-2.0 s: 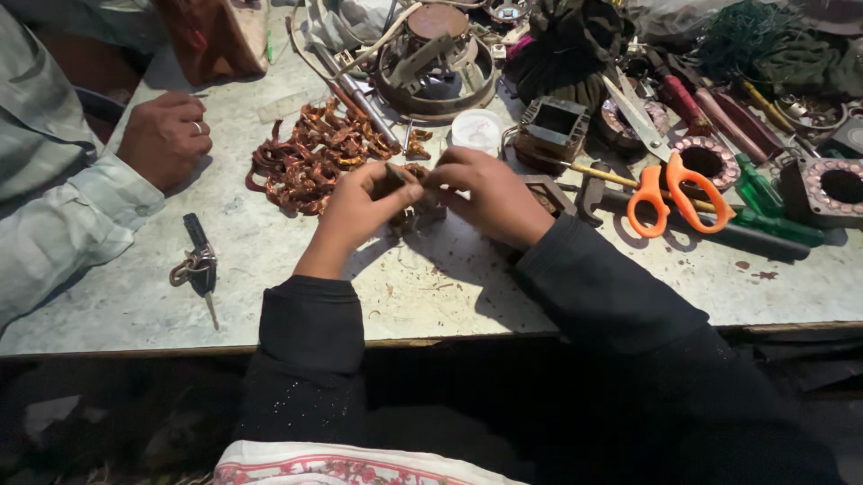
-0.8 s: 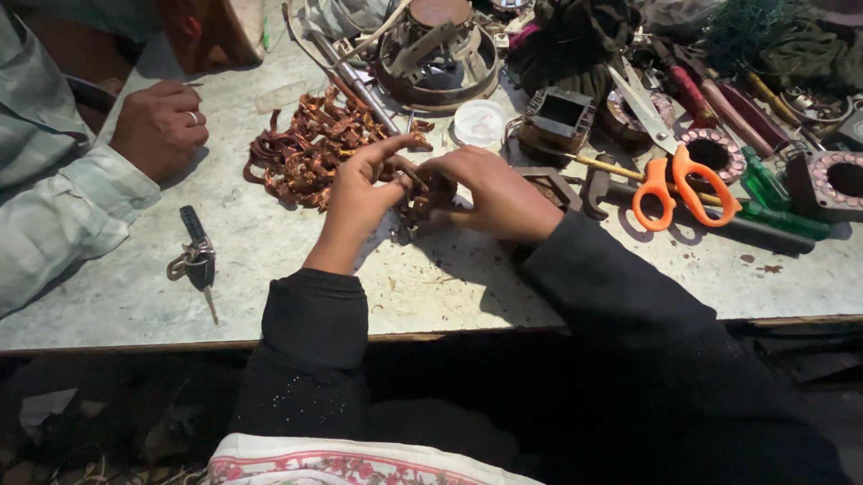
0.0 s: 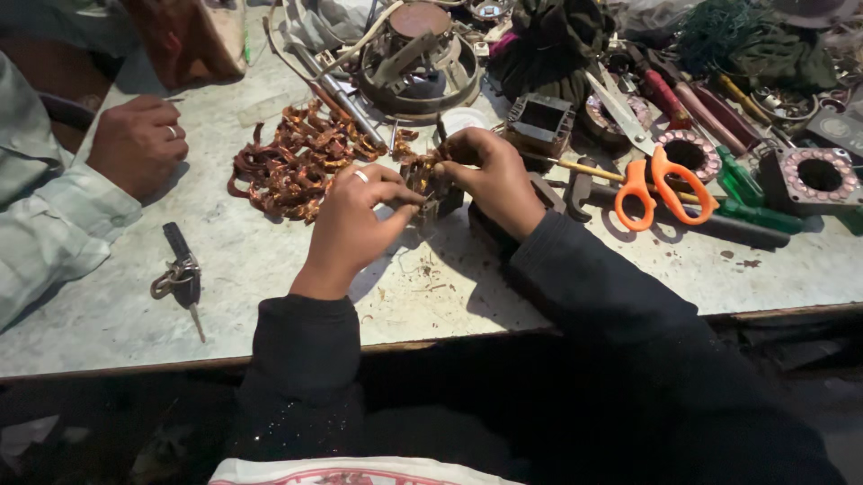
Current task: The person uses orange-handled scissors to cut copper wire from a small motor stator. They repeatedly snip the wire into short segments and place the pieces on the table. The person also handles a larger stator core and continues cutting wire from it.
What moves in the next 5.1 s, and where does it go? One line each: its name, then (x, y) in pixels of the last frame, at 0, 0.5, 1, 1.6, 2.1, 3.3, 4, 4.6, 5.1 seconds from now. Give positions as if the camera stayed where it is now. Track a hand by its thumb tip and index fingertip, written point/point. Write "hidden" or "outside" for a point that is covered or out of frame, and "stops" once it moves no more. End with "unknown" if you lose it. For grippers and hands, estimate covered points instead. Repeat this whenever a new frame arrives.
small motor stator with copper windings: (431, 186) (415, 204) (410, 202) (411, 203) (414, 203) (408, 195) (407, 194) (403, 192) (415, 188)
left hand: (412, 207)/(417, 198) (407, 195)/(410, 184) (356, 158)/(382, 162) (413, 214)/(406, 182) (391, 209)/(384, 204) (403, 203)/(396, 183) (405, 205)/(404, 173) (406, 204)/(407, 180) (423, 209)/(420, 164)
right hand: (439, 169)/(445, 154) (442, 164)/(437, 156) (446, 196)/(432, 182) (440, 197)/(433, 183) (438, 200)/(434, 185) (437, 206)/(440, 194) (440, 193)/(443, 184) (434, 201)/(437, 192) (443, 191)/(445, 181)

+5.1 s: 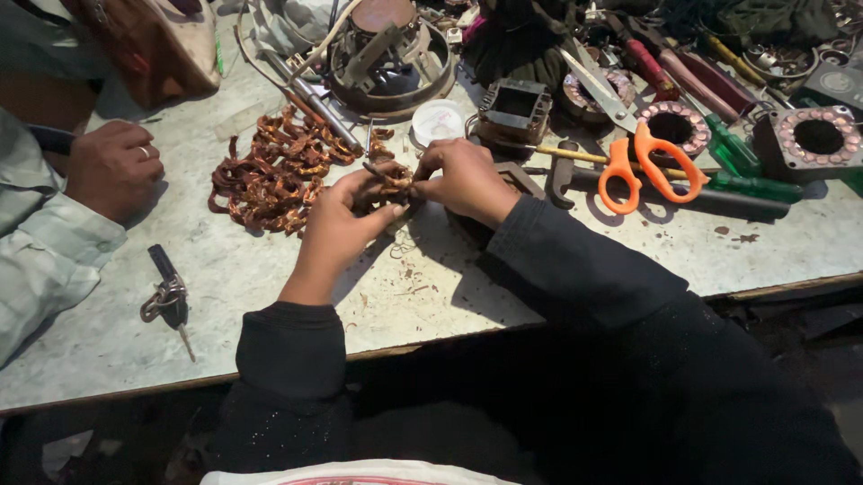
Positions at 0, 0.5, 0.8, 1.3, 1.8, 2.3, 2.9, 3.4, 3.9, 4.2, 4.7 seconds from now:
left hand: (398, 212)/(391, 166) (387, 202)/(384, 167) (384, 199)/(381, 173) (390, 203)/(391, 175) (393, 194)/(384, 182) (388, 188)/(377, 184) (382, 188)/(372, 184) (381, 190)/(372, 181) (377, 185)/(377, 182) (379, 184)/(378, 174) (384, 190)/(377, 185)
right hand: (419, 190)/(421, 181) (421, 197)/(418, 185) (417, 198)/(417, 185) (418, 197)/(423, 186) (414, 184)/(433, 172) (414, 187)/(418, 185) (439, 172)/(415, 160) (418, 175)/(419, 153) (408, 157)/(398, 162) (428, 195)/(434, 206) (403, 155)/(420, 173)

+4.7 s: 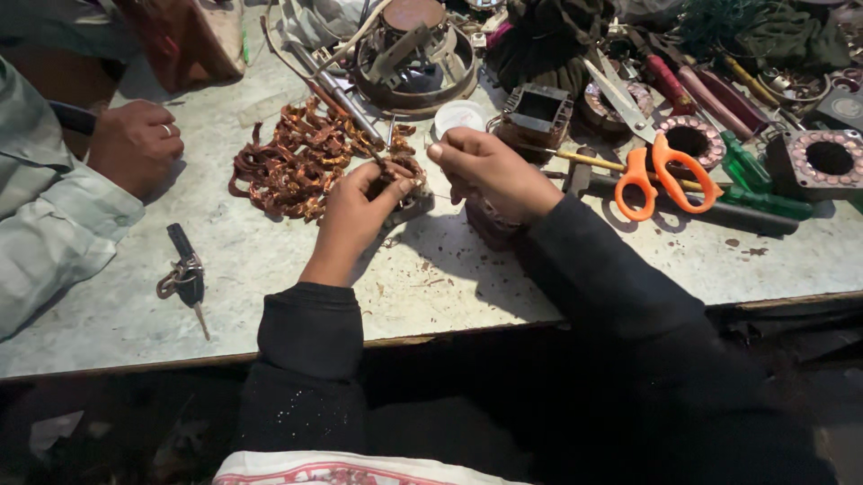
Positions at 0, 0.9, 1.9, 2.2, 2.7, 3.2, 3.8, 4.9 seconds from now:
left hand: (410, 182)/(403, 177) (413, 184)/(413, 177) (396, 164)/(396, 170) (407, 179)/(402, 177) (411, 196)/(398, 179) (410, 193)/(396, 177) (415, 190)/(395, 178) (403, 165)/(400, 194)
right hand: (435, 148)/(450, 168) (427, 207)/(442, 194) (433, 206)/(414, 199) (441, 217)/(422, 195) (435, 191)/(421, 166) (433, 213)/(421, 195) (441, 199)/(427, 189) (436, 192)/(442, 176)

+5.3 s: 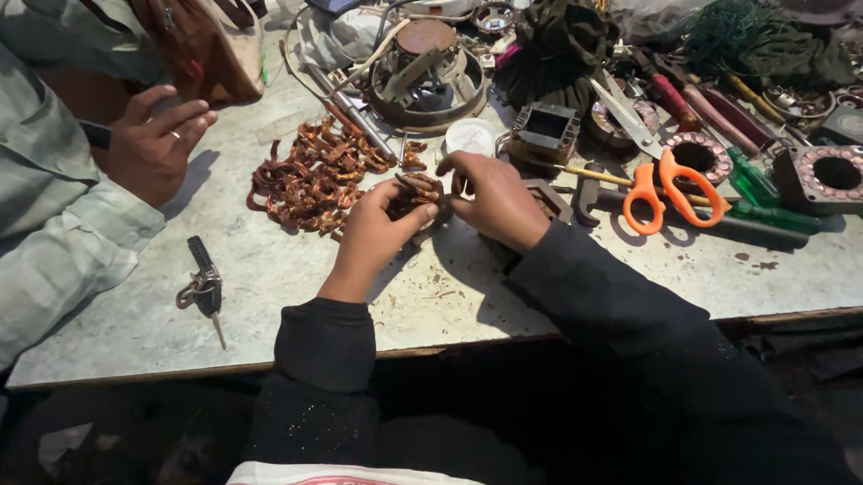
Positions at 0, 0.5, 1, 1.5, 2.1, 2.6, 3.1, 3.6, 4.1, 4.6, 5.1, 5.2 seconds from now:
small motor stator with copper windings: (418, 201) (424, 205) (429, 208) (426, 208) (430, 204) (417, 197) (401, 200) (418, 195) (425, 197) (421, 190) (378, 183) (377, 187)
left hand: (435, 206)/(421, 190) (432, 199)/(427, 190) (429, 202)/(426, 195) (426, 203)/(424, 193) (438, 207)/(430, 191) (424, 193)/(410, 188) (419, 204)/(398, 198) (424, 204)/(417, 195) (431, 206)/(421, 189) (436, 200)/(414, 190) (391, 189)/(376, 178) (393, 192)/(379, 180)
right hand: (449, 201)/(443, 172) (455, 183)/(448, 181) (455, 196)/(457, 174) (466, 140)/(470, 132) (456, 173)/(471, 165) (479, 145)/(457, 147) (434, 183)/(417, 178) (450, 178)/(441, 187) (460, 181)/(461, 178) (431, 224)/(419, 222) (413, 323)/(396, 308) (436, 306)/(414, 274)

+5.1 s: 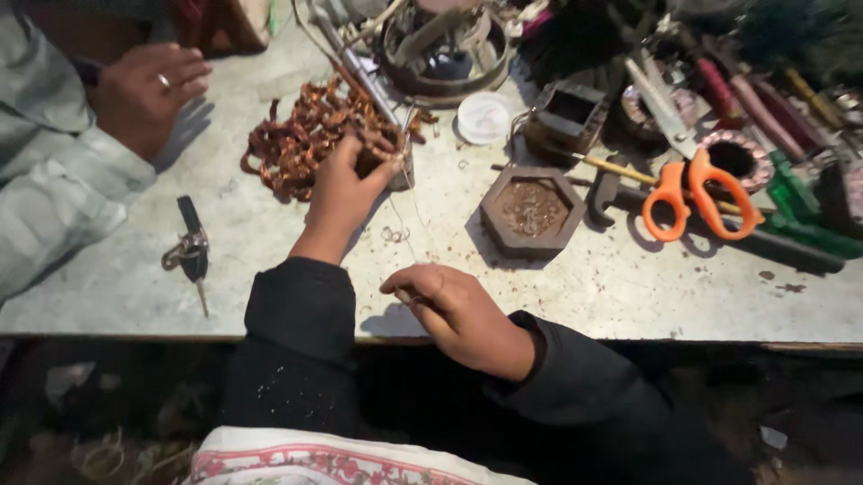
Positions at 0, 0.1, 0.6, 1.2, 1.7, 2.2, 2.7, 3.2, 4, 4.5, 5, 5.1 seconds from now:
small motor stator with copper windings: (386, 156) (384, 161) (426, 193) (429, 187) (427, 187) (427, 187) (431, 188) (432, 187) (429, 183) stops
left hand: (399, 164)/(384, 151) (400, 167)/(387, 153) (423, 184)/(422, 165) (431, 182)/(434, 167) (407, 152)/(412, 139) (415, 167)/(416, 153) (430, 184)/(435, 160) (439, 204)/(431, 172) (431, 208)/(432, 187) (432, 203)/(426, 180) stops
right hand: (407, 301)/(391, 284) (431, 286)/(412, 252) (442, 153)/(441, 133) (528, 80)/(528, 84) (464, 211)/(472, 194) (438, 169)/(426, 134) (456, 170)/(438, 119) (530, 83)/(541, 59) (460, 202)/(461, 180) (459, 193)/(454, 177) (452, 194)/(458, 177) (452, 188)/(458, 173)

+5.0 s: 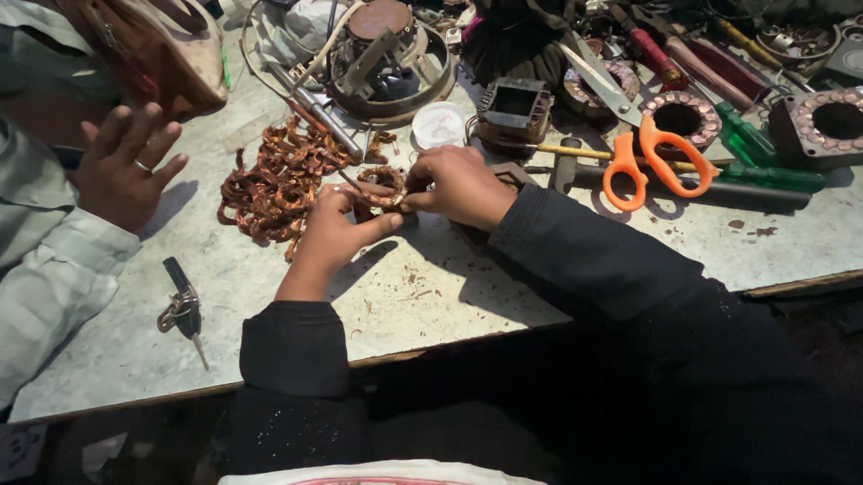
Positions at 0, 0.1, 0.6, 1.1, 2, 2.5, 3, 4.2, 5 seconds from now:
small motor stator with copper windings: (382, 197) (381, 198) (388, 198) (387, 193) (390, 194) (389, 197) (392, 199) (388, 193) (400, 202)
left hand: (398, 223)/(387, 195) (399, 222)/(388, 196) (391, 213)/(381, 200) (397, 210)/(384, 195) (400, 215)/(385, 193) (398, 217)/(389, 194) (379, 205)/(371, 192) (377, 197)/(368, 173) (368, 193)/(374, 179)
right hand: (410, 207)/(413, 189) (409, 201)/(412, 185) (436, 162)/(435, 149) (411, 186)/(417, 180) (432, 175)/(434, 167) (418, 192)/(416, 180) (429, 169)/(418, 159) (442, 134)/(425, 118) (456, 136)/(442, 121)

